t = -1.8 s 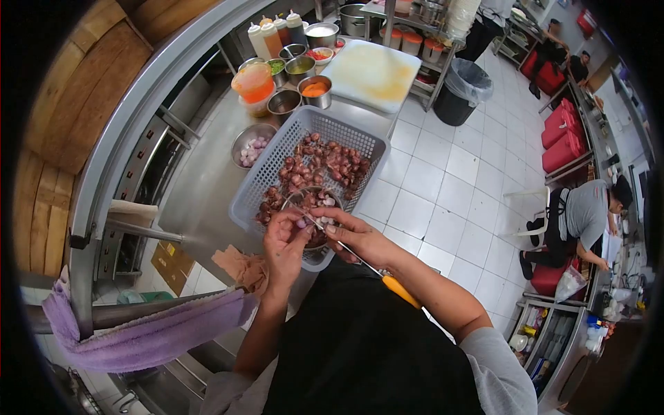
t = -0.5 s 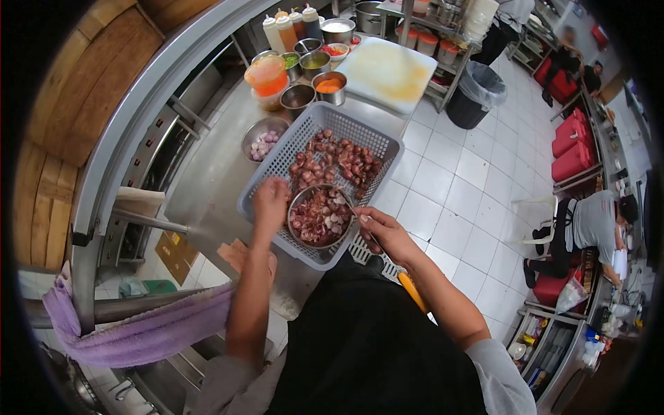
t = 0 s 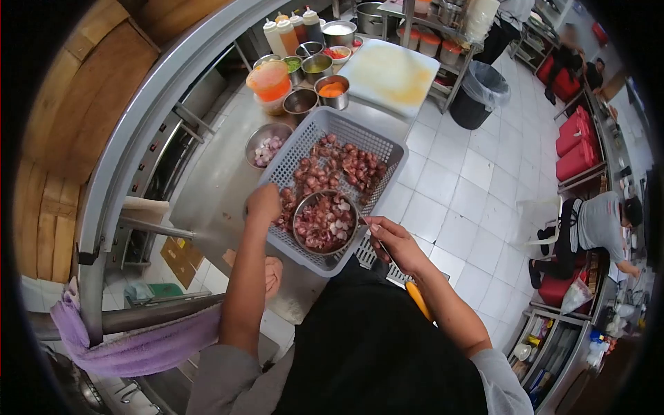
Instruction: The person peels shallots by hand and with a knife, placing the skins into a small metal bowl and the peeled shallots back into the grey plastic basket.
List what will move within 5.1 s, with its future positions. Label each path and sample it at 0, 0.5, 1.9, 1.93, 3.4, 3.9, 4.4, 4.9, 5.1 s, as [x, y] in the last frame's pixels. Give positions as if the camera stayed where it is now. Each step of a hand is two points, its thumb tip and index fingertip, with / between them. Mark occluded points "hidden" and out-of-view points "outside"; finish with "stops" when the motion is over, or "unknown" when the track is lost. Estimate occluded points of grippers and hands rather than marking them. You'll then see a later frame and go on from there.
yellow-handled knife: [392, 264] [388, 260] [352, 253] [352, 254] [356, 260] [343, 254] [350, 254] [373, 256] [373, 256]
shallot: hidden hidden [316, 243] [316, 243] [315, 232] [308, 240] [322, 237] [318, 229] [312, 226]
left hand: [274, 196]/[272, 195] [283, 210]/[279, 205] [327, 242]/[326, 226] [327, 243]/[326, 226] [305, 231]/[309, 215] [312, 237]/[310, 221] [321, 242]/[321, 226] [312, 233]/[320, 218] [306, 231]/[311, 216]
right hand: [372, 227]/[363, 223] [368, 231]/[358, 227] [341, 256]/[344, 232] [340, 256]/[345, 233] [336, 241]/[333, 224] [332, 256]/[331, 225] [333, 239]/[336, 230] [343, 219]/[344, 221] [340, 218]/[345, 216]

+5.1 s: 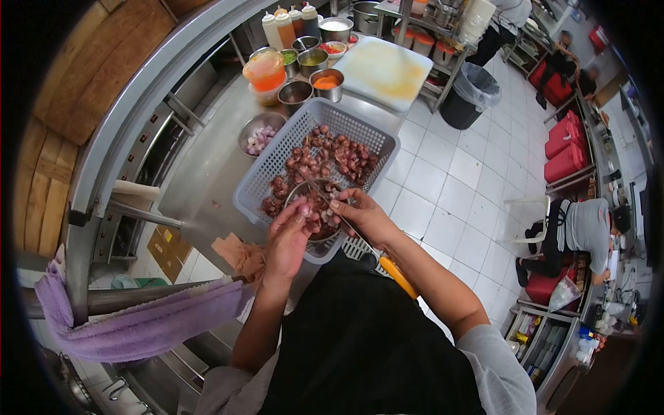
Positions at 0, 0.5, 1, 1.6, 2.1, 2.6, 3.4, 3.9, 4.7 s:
yellow-handled knife: [365, 241] [363, 244] [334, 237] [336, 235] [340, 238] [360, 246] [359, 253] [370, 246] [343, 243]
shallot: [305, 210] [302, 209] [293, 221] [298, 220] [303, 218] [311, 211] [308, 216] [312, 213] [299, 219]
right hand: [333, 202]/[338, 201] [334, 215]/[327, 202] [322, 240]/[316, 210] [327, 237]/[318, 212] [331, 232]/[320, 210] [337, 218]/[321, 210] [335, 230]/[322, 208] [344, 215]/[329, 203] [331, 235]/[321, 209]

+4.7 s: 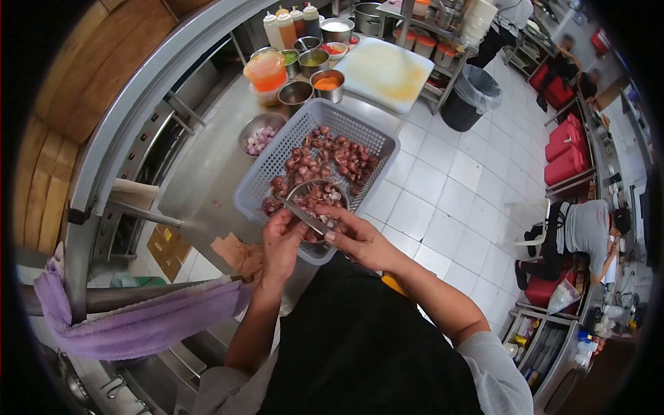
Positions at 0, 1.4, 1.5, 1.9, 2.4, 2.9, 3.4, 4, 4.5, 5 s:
yellow-handled knife: [342, 244] [337, 239] [337, 239] [366, 249] [337, 239] [343, 244] [358, 253] [357, 252] [346, 247] [342, 244]
shallot: [298, 220] [298, 223] [298, 223] [306, 216] [299, 224] [303, 222] [312, 216] [307, 216] [303, 221] [299, 223]
right hand: [330, 236]/[320, 210] [329, 242]/[320, 211] [328, 241]/[319, 212] [341, 219]/[329, 203] [330, 240]/[319, 209] [332, 236]/[320, 214] [337, 226]/[323, 207] [334, 231]/[320, 208] [332, 234]/[318, 213] [332, 241]/[319, 212]

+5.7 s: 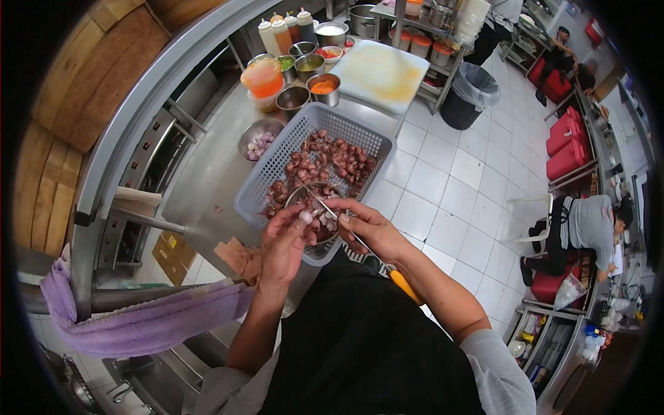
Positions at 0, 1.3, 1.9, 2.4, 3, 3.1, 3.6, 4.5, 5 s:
yellow-handled knife: [365, 246] [354, 248] [357, 249] [360, 246] [332, 236] [336, 240] [339, 244] [363, 249] [362, 250]
shallot: [306, 217] [305, 222] [307, 223] [298, 215] [295, 226] [296, 224] [297, 223] [282, 223] [238, 154]
left hand: [301, 221]/[302, 206] [293, 217]/[305, 216] [293, 220]/[302, 211] [291, 219]/[295, 206] [296, 224]/[294, 210] [296, 224]/[296, 210] [297, 222]/[296, 210] [275, 215]/[279, 207] [234, 146]/[235, 140]
right hand: [342, 216]/[325, 203] [331, 229]/[316, 209] [334, 223]/[319, 207] [336, 220]/[327, 202] [321, 237]/[312, 211] [324, 235]/[313, 214] [327, 235]/[317, 212] [335, 217]/[327, 206] [335, 226]/[329, 215]

